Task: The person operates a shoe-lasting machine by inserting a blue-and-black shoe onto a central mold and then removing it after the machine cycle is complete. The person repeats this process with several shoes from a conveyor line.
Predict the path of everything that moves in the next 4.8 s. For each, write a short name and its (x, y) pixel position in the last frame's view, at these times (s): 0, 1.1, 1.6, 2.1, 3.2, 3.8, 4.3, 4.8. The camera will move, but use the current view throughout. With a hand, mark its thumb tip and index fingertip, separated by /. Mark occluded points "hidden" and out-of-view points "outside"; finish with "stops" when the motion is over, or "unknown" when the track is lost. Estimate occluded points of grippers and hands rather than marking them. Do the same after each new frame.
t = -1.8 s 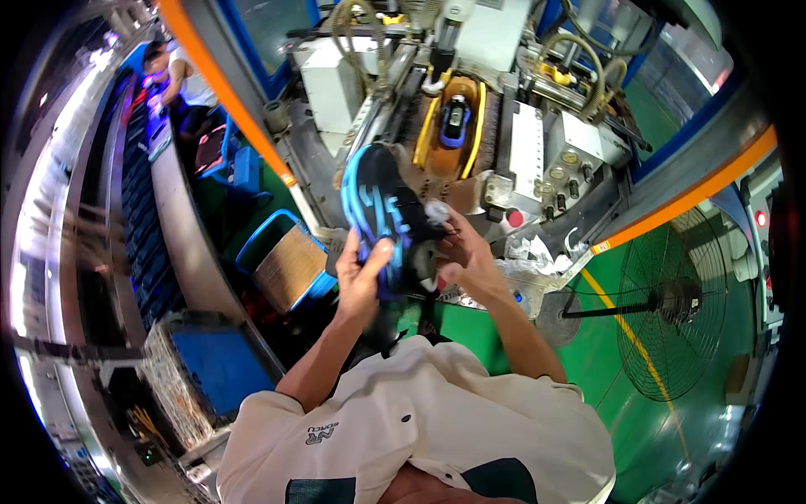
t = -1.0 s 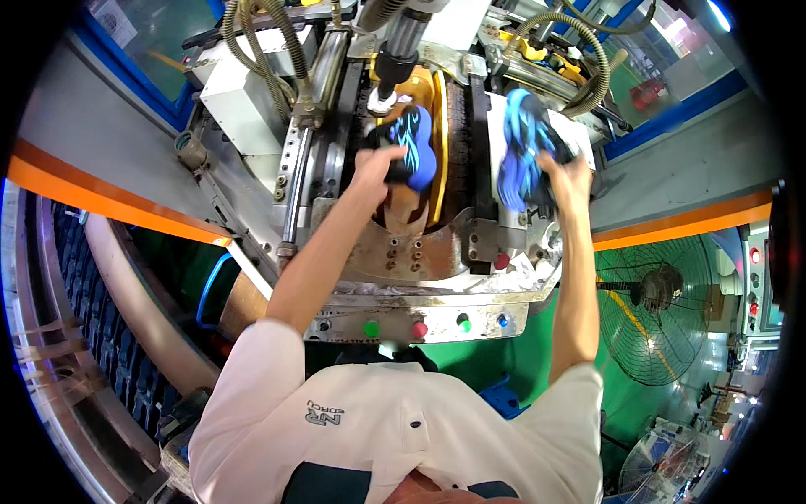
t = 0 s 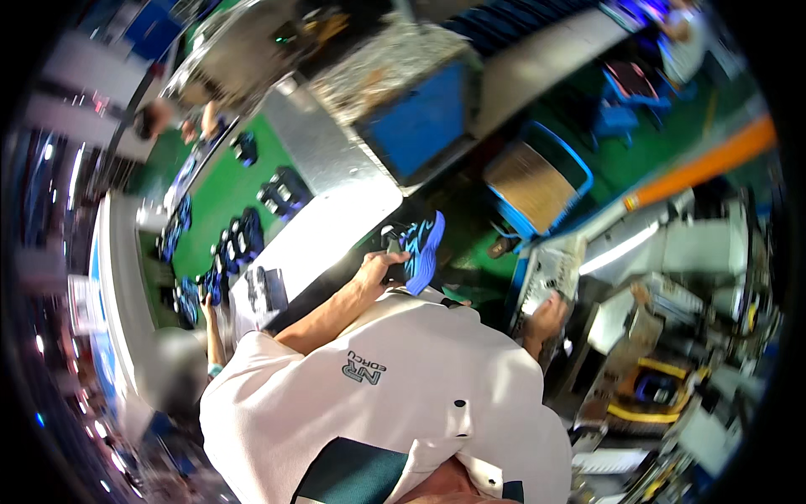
blue-and-black shoe: (417, 251) (297, 181) stops
blue-and-black shoe: (655, 387) (655, 387) (655, 387) (655, 387) (655, 387) (641, 388) (532, 207) (432, 256)
blue-and-black shoe: hidden (196, 23) (208, 12) outside (566, 462) (627, 454) (651, 381) (653, 387)
left hand: (406, 253)/(406, 257) (308, 195)/(291, 194) (327, 215)/(331, 215) (343, 178)/(364, 159) (633, 410)/(638, 388) (640, 379)/(641, 374) (500, 209)/(490, 187) (416, 261)/(419, 257)
right hand: (551, 301)/(555, 293) outside outside outside (558, 476)/(563, 488) (636, 459)/(631, 470) (658, 379)/(663, 400) (559, 301)/(564, 295)

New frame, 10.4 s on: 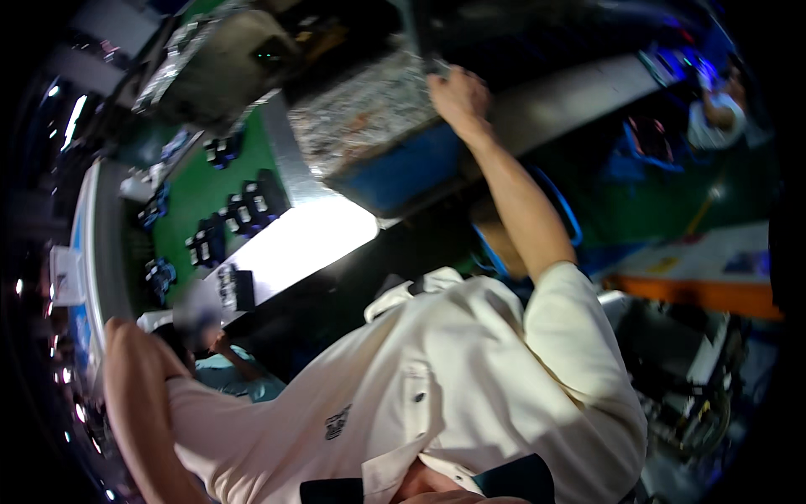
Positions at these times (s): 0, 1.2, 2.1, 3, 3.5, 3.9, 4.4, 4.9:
right hand: (429, 79)/(444, 78) (333, 147)/(318, 117) (335, 146)/(292, 101) (368, 139)/(323, 136) (471, 101)/(454, 55) (225, 161)/(252, 71) outside outside

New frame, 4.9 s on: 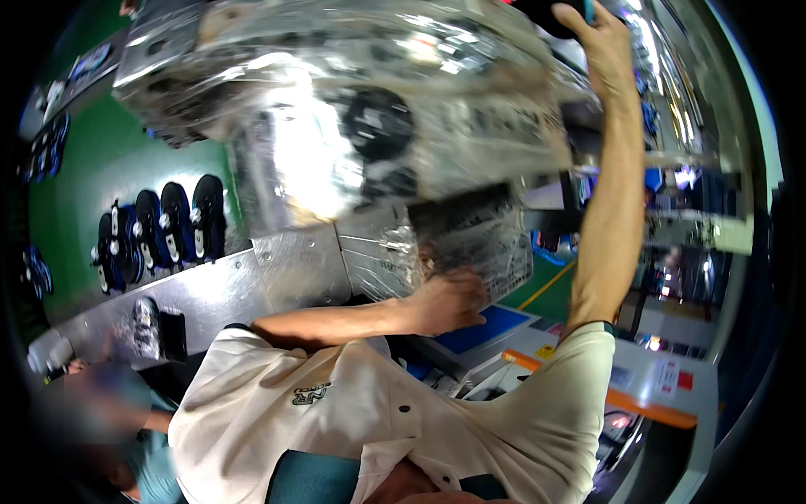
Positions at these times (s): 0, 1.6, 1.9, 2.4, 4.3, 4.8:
blue-and-black shoe: hidden (471, 466) (473, 467) (476, 411) (220, 201) (220, 201)
blue-and-black shoe: (557, 15) outside outside (446, 450) hidden hidden
left hand: (478, 329)/(480, 317) (457, 465)/(469, 453) (468, 465)/(467, 459) (471, 426)/(475, 405) (228, 260)/(184, 245) (231, 258)/(192, 241)
right hand: (576, 23)/(574, 13) outside outside (466, 457)/(464, 469) unknown

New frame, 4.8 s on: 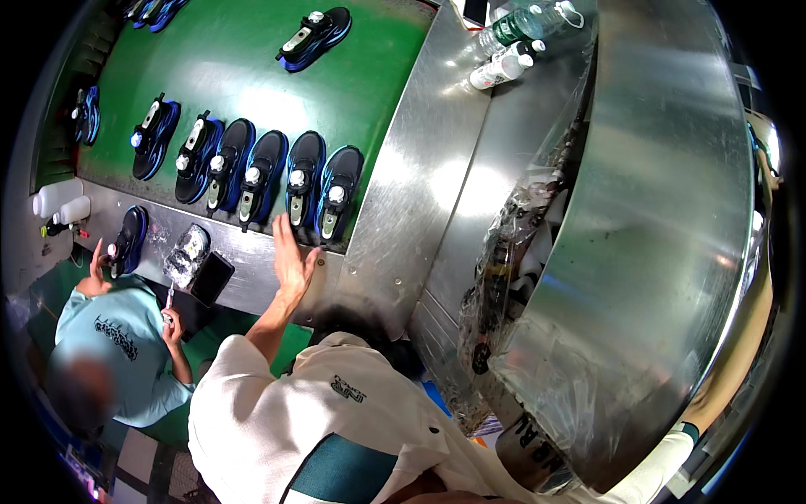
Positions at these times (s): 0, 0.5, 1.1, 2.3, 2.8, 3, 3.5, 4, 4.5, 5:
blue-and-black shoe: hidden hidden hidden (394, 496) (451, 469) (433, 447) (361, 392) (348, 220) (361, 56) (396, 48)
blue-and-black shoe: hidden hidden outside outside (390, 486) (398, 496) stops
left hand: (313, 250)/(281, 216) (281, 228)/(246, 210) (456, 494)/(483, 473) (397, 496)/(396, 491) (441, 481)/(454, 465) (415, 458)/(422, 443) (344, 400)/(345, 388) (342, 230)/(335, 222) (359, 65)/(348, 54) (380, 71)/(367, 61)

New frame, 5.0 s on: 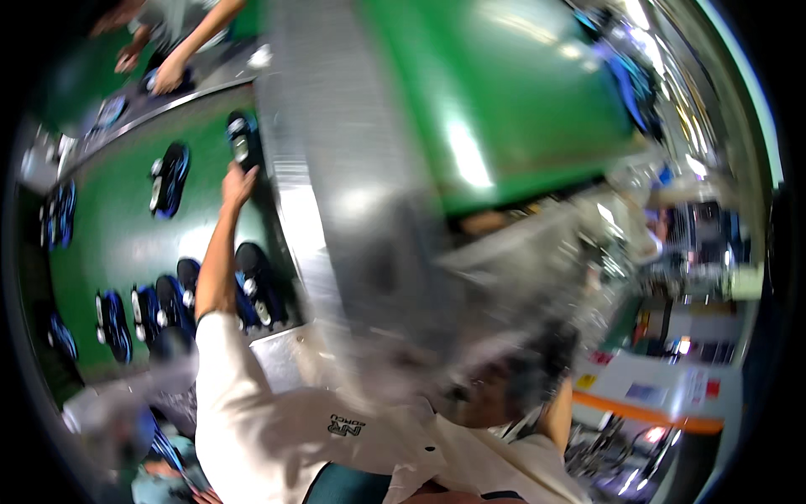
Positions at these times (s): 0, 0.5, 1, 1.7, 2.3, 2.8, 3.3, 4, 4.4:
blue-and-black shoe: (632, 88) (632, 88) (613, 46) (667, 334) (539, 323) (534, 322) (550, 419) outside (514, 490)
right hand: (573, 303)/(577, 295) (569, 288)/(565, 285) (565, 296)/(575, 291) (566, 288)/(566, 280) (584, 340)/(603, 317) (540, 341)/(563, 306) (540, 453)/(562, 440) outside (526, 498)/(519, 503)

